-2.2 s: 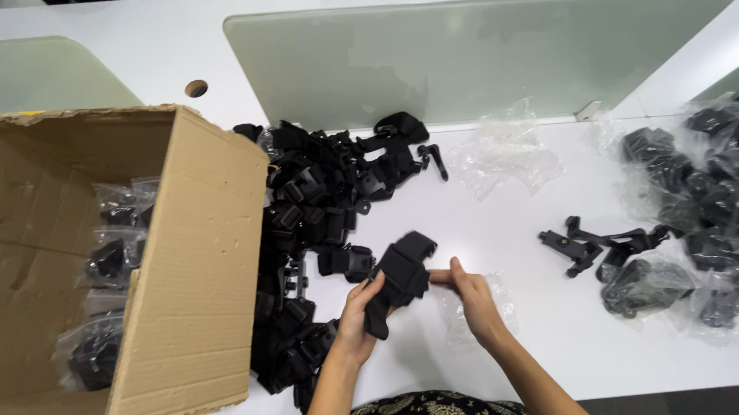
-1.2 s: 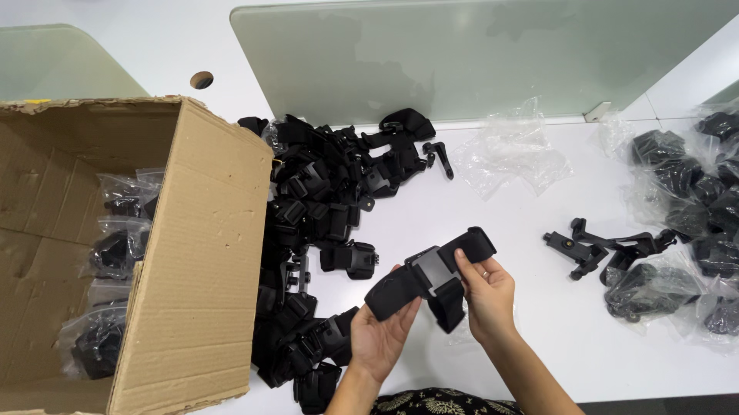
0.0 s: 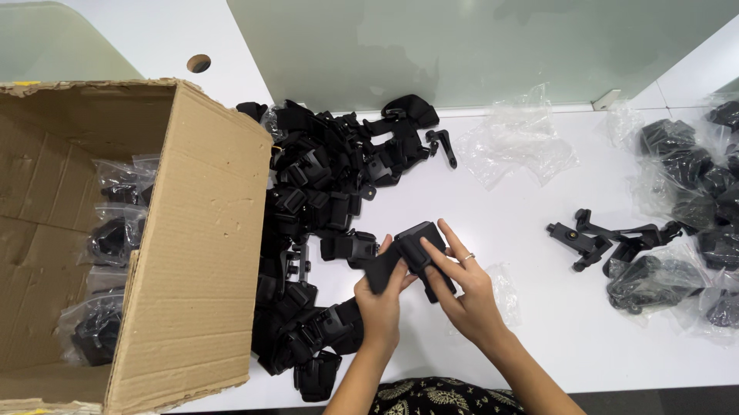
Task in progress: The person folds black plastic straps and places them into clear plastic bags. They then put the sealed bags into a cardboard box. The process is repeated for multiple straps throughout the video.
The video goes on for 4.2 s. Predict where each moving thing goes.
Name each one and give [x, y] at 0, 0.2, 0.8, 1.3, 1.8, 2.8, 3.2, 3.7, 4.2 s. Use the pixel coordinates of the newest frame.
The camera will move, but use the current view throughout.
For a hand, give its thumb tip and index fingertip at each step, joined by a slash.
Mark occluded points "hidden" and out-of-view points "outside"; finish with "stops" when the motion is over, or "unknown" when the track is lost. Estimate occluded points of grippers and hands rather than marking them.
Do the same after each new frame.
black strap with plastic mount: [416, 254] [420, 260] [428, 258] [424, 259] [422, 265] [412, 270] [405, 268] [433, 295] [492, 307]
left hand: [403, 259]/[397, 241] [410, 269]/[396, 233] [411, 270]/[395, 237] [412, 274]/[393, 242] [410, 267]/[390, 240] [409, 261]/[399, 252] [401, 265]/[379, 235] [418, 306]/[434, 271] [471, 326]/[493, 279]
right hand: [427, 272]/[423, 239] [431, 273]/[430, 240] [459, 249]/[452, 240] [454, 252]/[444, 244] [459, 252]/[449, 249] [427, 279]/[421, 273] [420, 288]/[414, 289] [454, 292]/[451, 276] [502, 294]/[494, 284]

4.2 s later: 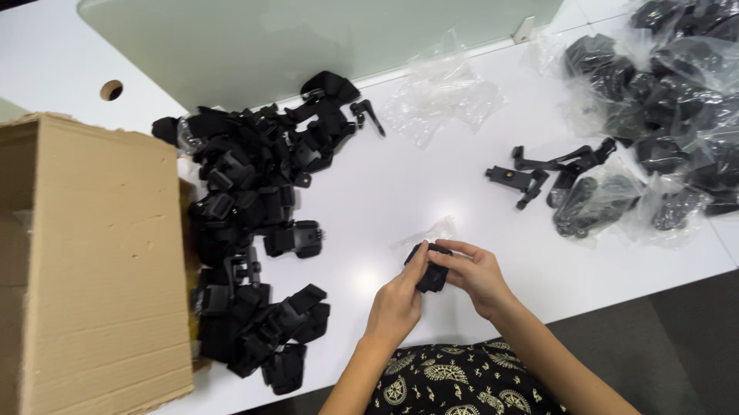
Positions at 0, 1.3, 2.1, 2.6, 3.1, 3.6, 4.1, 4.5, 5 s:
black strap with plastic mount: [431, 267] [502, 210] [504, 216] [492, 252] [491, 253] [460, 262] [406, 285] [384, 281] [346, 269]
clear plastic zip bag: [430, 241] [430, 241] [447, 254] [461, 248] [475, 256] [462, 263] [401, 284] [372, 287] [342, 266]
left hand: [412, 291]/[422, 241] [470, 289]/[437, 222] [469, 278]/[449, 222] [465, 270]/[459, 224] [485, 280]/[477, 231] [466, 278]/[446, 238] [395, 282]/[393, 264] [367, 281]/[361, 270] [326, 271]/[327, 263]
right hand: [437, 254]/[435, 245] [526, 208]/[525, 200] [525, 212]/[524, 202] [503, 255]/[500, 229] [495, 239]/[498, 228] [468, 246]/[456, 248] [419, 269]/[414, 256] [394, 277]/[381, 270] [403, 264]/[388, 246]

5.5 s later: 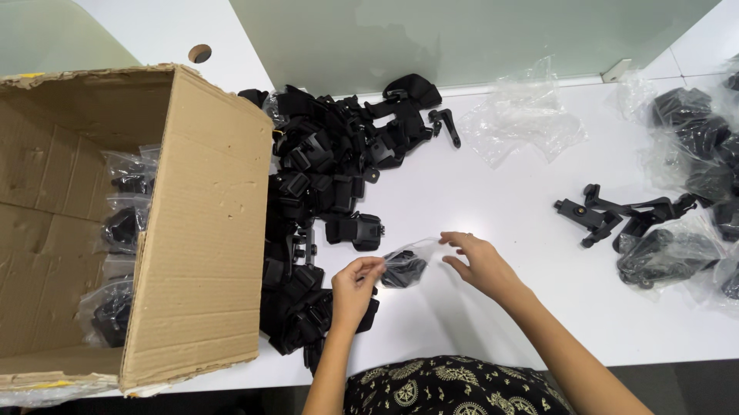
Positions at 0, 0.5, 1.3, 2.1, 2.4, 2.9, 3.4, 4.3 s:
black strap with plastic mount: [403, 267] [404, 256] [409, 277] [412, 278] [412, 277] [416, 282] [414, 282] [418, 287]
clear plastic zip bag: [406, 263] [406, 256] [413, 275] [412, 276] [412, 275] [415, 280] [414, 278] [418, 284]
left hand: [382, 267]/[382, 259] [375, 267]/[366, 249] [385, 271]/[366, 266] [390, 272]/[386, 272] [391, 273]/[387, 266] [398, 274]/[391, 270] [400, 270]/[396, 262] [412, 277]/[407, 274]
right hand: [445, 257]/[443, 241] [445, 253]/[443, 249] [453, 268]/[451, 262] [442, 267]/[446, 267] [441, 268]/[444, 267] [436, 277]/[436, 271] [432, 275]/[432, 271] [427, 279]/[429, 275]

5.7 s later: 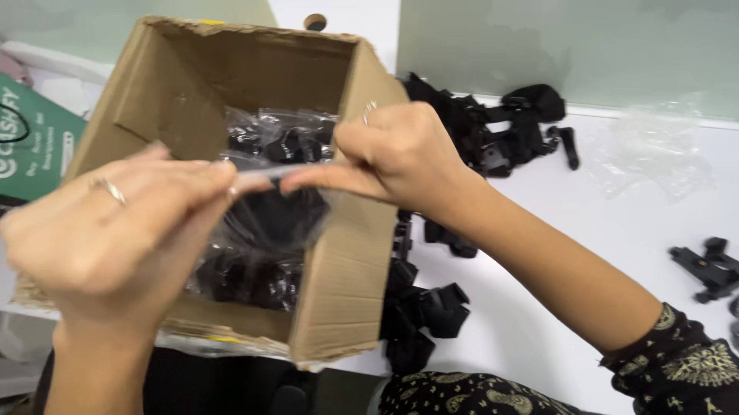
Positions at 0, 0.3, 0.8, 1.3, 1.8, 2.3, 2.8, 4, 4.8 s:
black strap with plastic mount: [275, 214] [227, 186] [224, 166] [242, 198] [242, 133] [242, 116] [238, 116] hidden hidden
clear plastic zip bag: [275, 207] [234, 182] [233, 161] [254, 197] [249, 130] [245, 114] [239, 111] hidden hidden
clear plastic zip bag: hidden hidden hidden hidden hidden hidden hidden [644, 160] [655, 222]
left hand: [245, 178]/[214, 170] [213, 157]/[171, 156] [225, 153]/[208, 155] [248, 178]/[238, 172] [236, 97]/[241, 92] [263, 133]/[263, 105] [236, 75]/[224, 52] [553, 218]/[535, 184] [622, 222]/[605, 215]
right hand: [304, 197]/[386, 171] [266, 172]/[305, 147] [296, 152]/[287, 134] [291, 144]/[280, 132] [296, 147]/[279, 134] [295, 140]/[279, 129] [419, 210]/[417, 190] [631, 187]/[631, 169] [691, 245]/[687, 238]

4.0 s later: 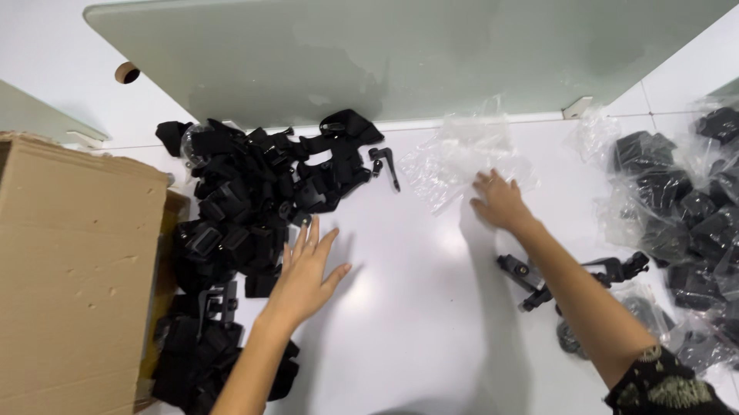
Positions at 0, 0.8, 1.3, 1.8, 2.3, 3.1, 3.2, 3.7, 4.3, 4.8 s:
clear plastic zip bag: [479, 173] [451, 256] [435, 285] [416, 295] [423, 296] [410, 286] [410, 283] [416, 280] [409, 292] [402, 285]
left hand: [347, 268]/[334, 232] [398, 272]/[406, 254] [406, 303]/[407, 285] [408, 309]/[403, 292] [422, 320]/[414, 311] [424, 312]/[418, 309] [426, 311]/[421, 309] [424, 310]/[422, 300] [397, 317]/[393, 313] [382, 313]/[382, 298]
right hand: [471, 202]/[471, 183] [485, 277]/[482, 269] [479, 291]/[474, 275] [466, 296]/[471, 284] [427, 332]/[428, 308] [424, 315]/[441, 317] [425, 313]/[441, 316] [430, 312]/[439, 305] [446, 314]/[425, 297] [439, 303]/[433, 299]

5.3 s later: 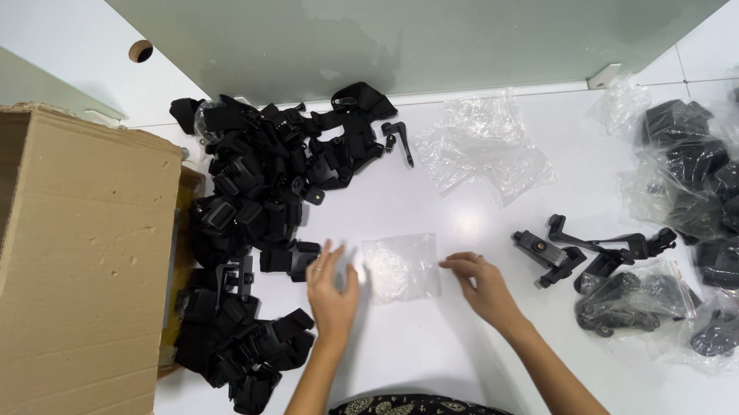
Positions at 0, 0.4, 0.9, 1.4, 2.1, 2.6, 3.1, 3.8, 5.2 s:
black strap with plastic mount: [363, 100] [363, 100] [360, 85] [400, 93] [443, 254] [469, 296] [471, 313] [408, 336] [393, 346]
left hand: [351, 268]/[343, 249] [376, 235]/[351, 199] [387, 228]/[353, 188] [386, 227]/[352, 189] [415, 265]/[409, 239] [387, 283]/[380, 264] [369, 289]/[375, 293] [324, 295]/[330, 296] [369, 297]/[382, 303]
right hand: [458, 270]/[443, 263] [444, 223]/[444, 199] [372, 99]/[387, 70] [410, 83]/[409, 91] [475, 230]/[447, 237] [485, 276]/[471, 276] [481, 299]/[476, 264] [463, 310]/[443, 316] [432, 332]/[431, 329]

